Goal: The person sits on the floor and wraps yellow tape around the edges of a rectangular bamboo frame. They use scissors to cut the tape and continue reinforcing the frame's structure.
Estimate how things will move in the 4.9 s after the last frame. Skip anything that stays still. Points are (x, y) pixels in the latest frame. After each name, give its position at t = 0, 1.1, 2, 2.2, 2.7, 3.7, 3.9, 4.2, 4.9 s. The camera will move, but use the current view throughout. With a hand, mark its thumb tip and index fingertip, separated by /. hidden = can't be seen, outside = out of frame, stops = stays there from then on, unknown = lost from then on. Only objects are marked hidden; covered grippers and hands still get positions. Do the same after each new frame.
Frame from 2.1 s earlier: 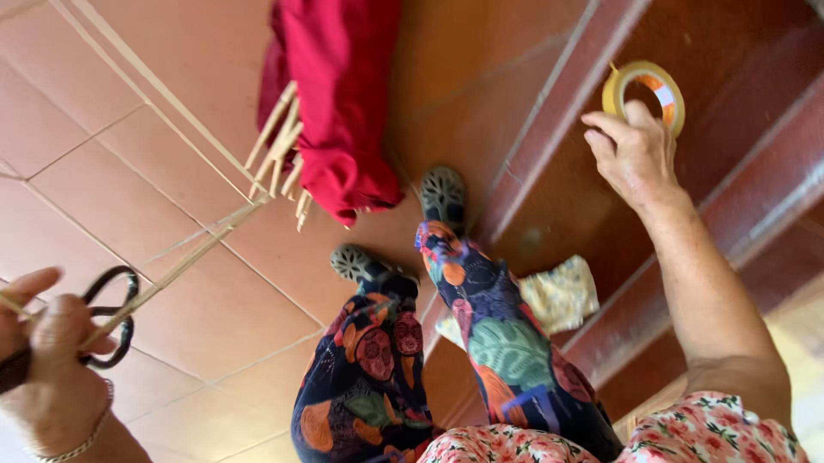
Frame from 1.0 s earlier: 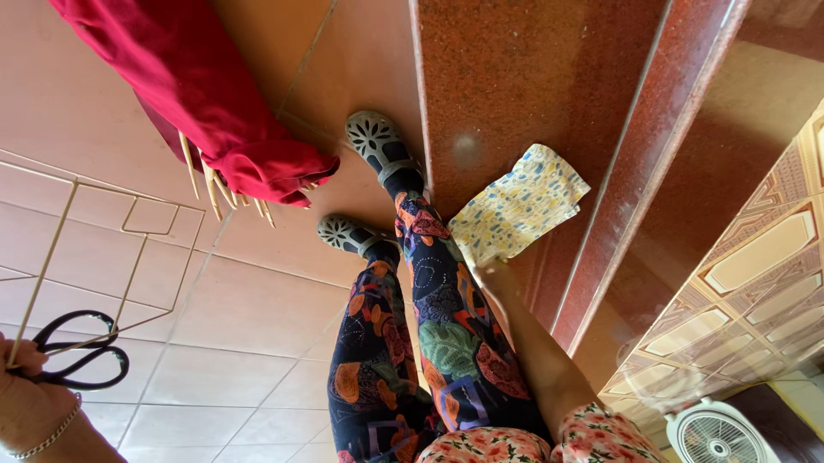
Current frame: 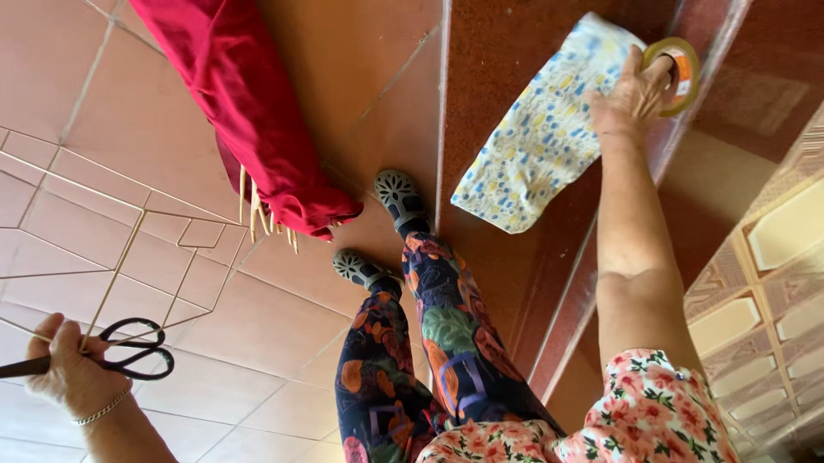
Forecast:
yellow tape roll: (668, 77) outside outside outside hidden hidden hidden hidden hidden
black scissors: (93, 358) outside outside outside outside hidden hidden hidden hidden
rectangular bamboo frame: (116, 238) outside outside outside hidden hidden hidden hidden hidden
white patterned cloth: (547, 129) (222, 450) stops
left hand: (72, 329)/(60, 320) outside outside unknown
right hand: (591, 96)/(624, 57) outside outside outside unknown

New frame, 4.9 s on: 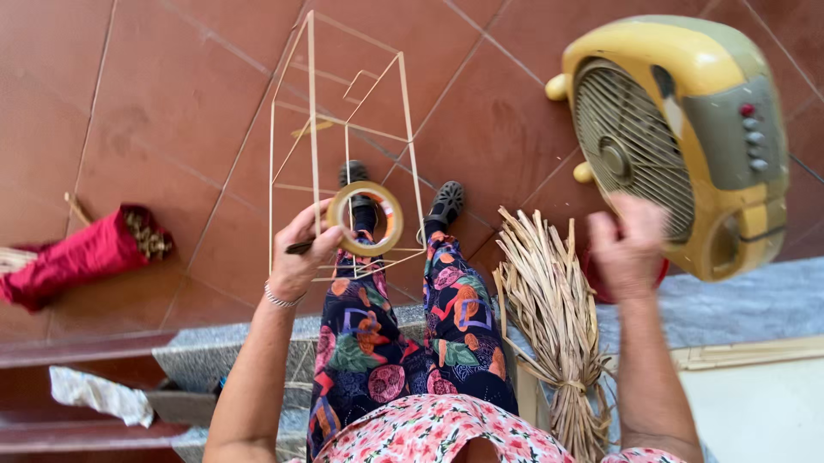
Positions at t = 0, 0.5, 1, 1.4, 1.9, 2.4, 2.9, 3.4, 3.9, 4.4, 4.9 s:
yellow tape roll: (364, 219) (383, 239) (430, 213) (401, 213) (444, 168) (363, 168) (387, 175) (394, 200) (412, 210) (420, 208) (420, 199)
black scissors: (309, 246) (341, 268) (332, 282) (351, 289) (204, 255) (283, 234) (361, 254) (364, 237) (386, 240) (400, 239) (405, 227)
rectangular bamboo frame: (342, 154) (299, 155) (297, 202) (302, 190) (375, 154) (401, 149) (434, 146) (451, 201) (437, 216) (436, 219) (428, 230)
white patterned cloth: (100, 395) (100, 395) (100, 395) (100, 395) (100, 395) (100, 395) (100, 395) (100, 395) (100, 395) (100, 395) (405, 428)
left hand: (338, 231)/(338, 202) (365, 255)/(355, 221) (341, 267)/(339, 241) (376, 289)/(363, 272) (203, 219)/(229, 209) (302, 200)/(304, 184) (383, 221)/(390, 226) (388, 197)/(393, 200) (398, 220)/(399, 231) (408, 218)/(402, 234) (411, 216)/(401, 229)
right hand: (601, 215)/(611, 198) (399, 227)/(408, 200) (413, 216)/(402, 213) (375, 205)/(357, 207) (429, 169)/(416, 163) (391, 178)/(387, 173) (414, 195)/(403, 188) (408, 227)/(404, 220) (421, 234)/(415, 225) (455, 320)/(443, 324) (425, 393)/(428, 410)

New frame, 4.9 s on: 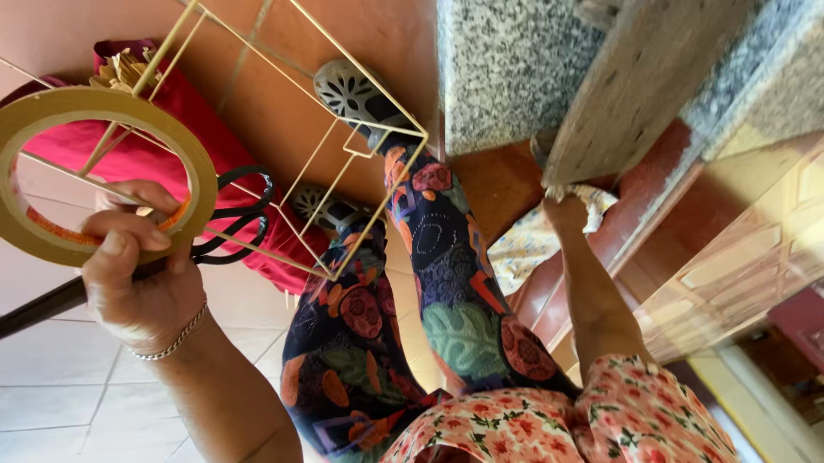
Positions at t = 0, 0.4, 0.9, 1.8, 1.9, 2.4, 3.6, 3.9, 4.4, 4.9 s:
yellow tape roll: (98, 177) (91, 189) outside outside outside outside hidden hidden outside outside
black scissors: (148, 257) (138, 284) outside hidden hidden outside hidden hidden hidden outside
rectangular bamboo frame: (245, 129) (232, 119) outside hidden hidden hidden hidden hidden hidden hidden
white patterned cloth: (541, 238) (530, 198) hidden hidden hidden hidden hidden hidden hidden hidden
left hand: (114, 248)/(160, 251) (130, 267)/(160, 265) outside outside outside outside unknown
right hand: (539, 193)/(558, 202) (477, 205)/(487, 201) (460, 154)/(463, 149) outside outside outside unknown

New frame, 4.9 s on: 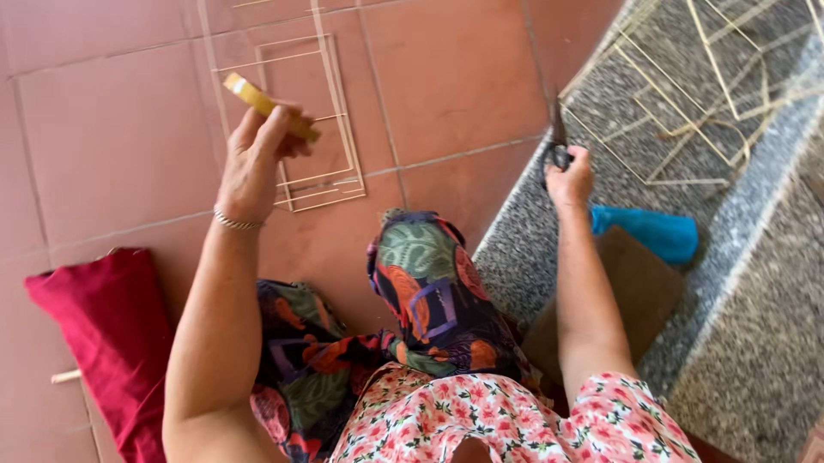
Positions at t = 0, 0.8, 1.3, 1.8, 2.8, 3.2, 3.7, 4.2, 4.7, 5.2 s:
yellow tape roll: (270, 107) (341, 110) (336, 109) (336, 114) (344, 139) (364, 162) (410, 163) (413, 133) (421, 153) (403, 170)
black scissors: (558, 144) (471, 205) stops
rectangular bamboo frame: (286, 90) (286, 90) (286, 90) (286, 90) (286, 90) (286, 90) (275, 69) (262, 106) (227, 106) (208, 85)
left hand: (282, 114)/(298, 110) (367, 164)/(368, 148) (371, 162)/(364, 153) (368, 173)/(365, 155) (342, 153)/(348, 122) (351, 156)/(369, 155) (352, 164)/(348, 151) (264, 196)/(259, 195) (160, 143)/(159, 123) (339, 171)/(345, 136)
right hand: (553, 160)/(573, 144) (484, 114)/(484, 107) (368, 116)/(364, 100) (379, 122)/(371, 121) (378, 117)/(376, 110) (387, 119)/(381, 92) (412, 138)/(409, 128) (428, 101)/(422, 88) (430, 118)/(431, 109) (410, 143)/(411, 132)

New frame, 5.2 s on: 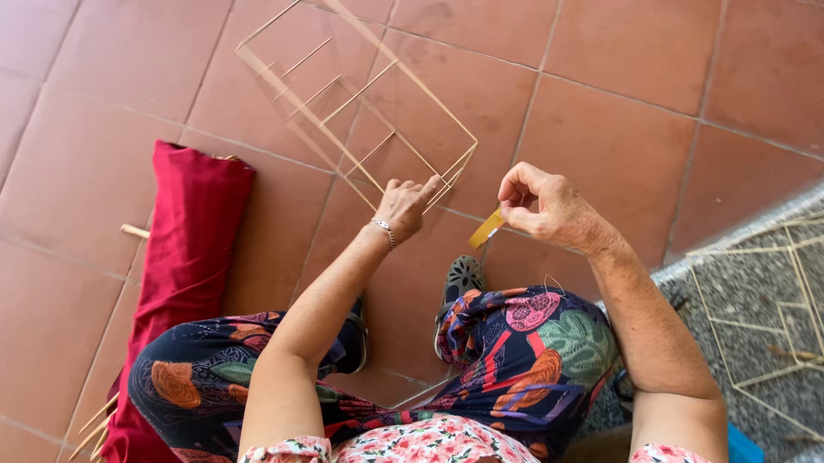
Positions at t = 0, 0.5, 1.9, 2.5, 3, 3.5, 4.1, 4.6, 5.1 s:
yellow tape roll: (488, 229) (464, 211) (422, 200) (403, 200) (373, 194) (368, 205) (354, 195) (365, 194) hidden
rectangular bamboo frame: (358, 105) (443, 90) (448, 94) (466, 99) (456, 107) (459, 104) (449, 113) (468, 126) (426, 103)
left hand: (418, 206)/(434, 180) (437, 182)/(445, 175) (429, 195)/(420, 201) (411, 185)/(410, 196) (404, 191)/(376, 198) (402, 192)/(404, 188) (400, 184)/(405, 178) (424, 181)/(411, 184) (408, 176)/(402, 177)
right hand: (503, 210)/(508, 202) (485, 189)/(491, 181) (497, 157)/(505, 145) (508, 153)/(518, 150) (512, 154)/(523, 151) (505, 164)/(502, 157) (517, 183)/(527, 136) (542, 212)/(538, 220) (572, 213)/(578, 209)

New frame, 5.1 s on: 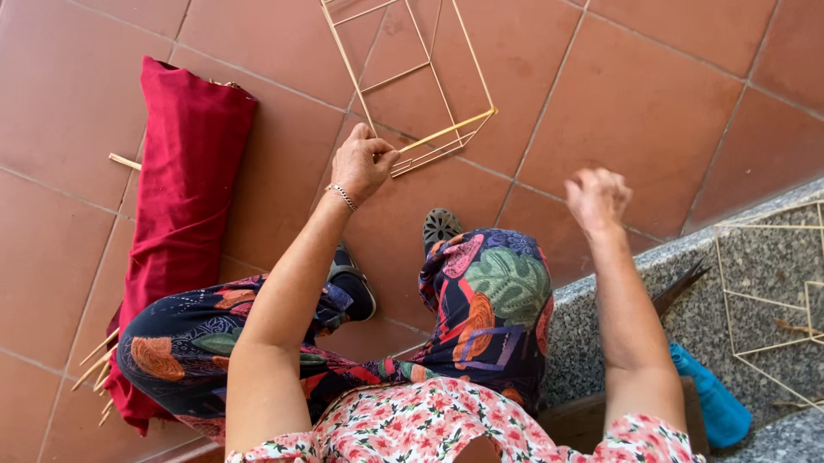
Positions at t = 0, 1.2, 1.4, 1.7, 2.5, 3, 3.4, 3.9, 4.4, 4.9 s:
yellow tape roll: hidden (416, 170) (421, 172) (416, 174) (401, 163) (352, 148) (315, 146) (326, 146) (305, 180) (316, 193)
rectangular bamboo frame: (406, 64) (363, 33) (372, 36) (381, 42) (417, 97) (490, 117) (489, 112) (485, 112) (471, 99) (462, 101)
left hand: (398, 156)/(392, 157) (423, 186)/(406, 140) (426, 211)/(420, 195) (425, 214)/(418, 204) (421, 160)/(401, 162) (348, 134)/(347, 143) (354, 142)/(311, 135) (348, 140)/(328, 129) (371, 177)/(359, 175) (371, 203)/(368, 200)
right hand: (569, 184)/(574, 180) (452, 124)/(444, 132) (470, 116)/(461, 126) (481, 118)/(470, 130) (524, 166)/(531, 149) (602, 187)/(612, 171) (604, 179)/(613, 167) (601, 176)/(611, 161) (605, 123)/(614, 136) (531, 125)/(529, 128)

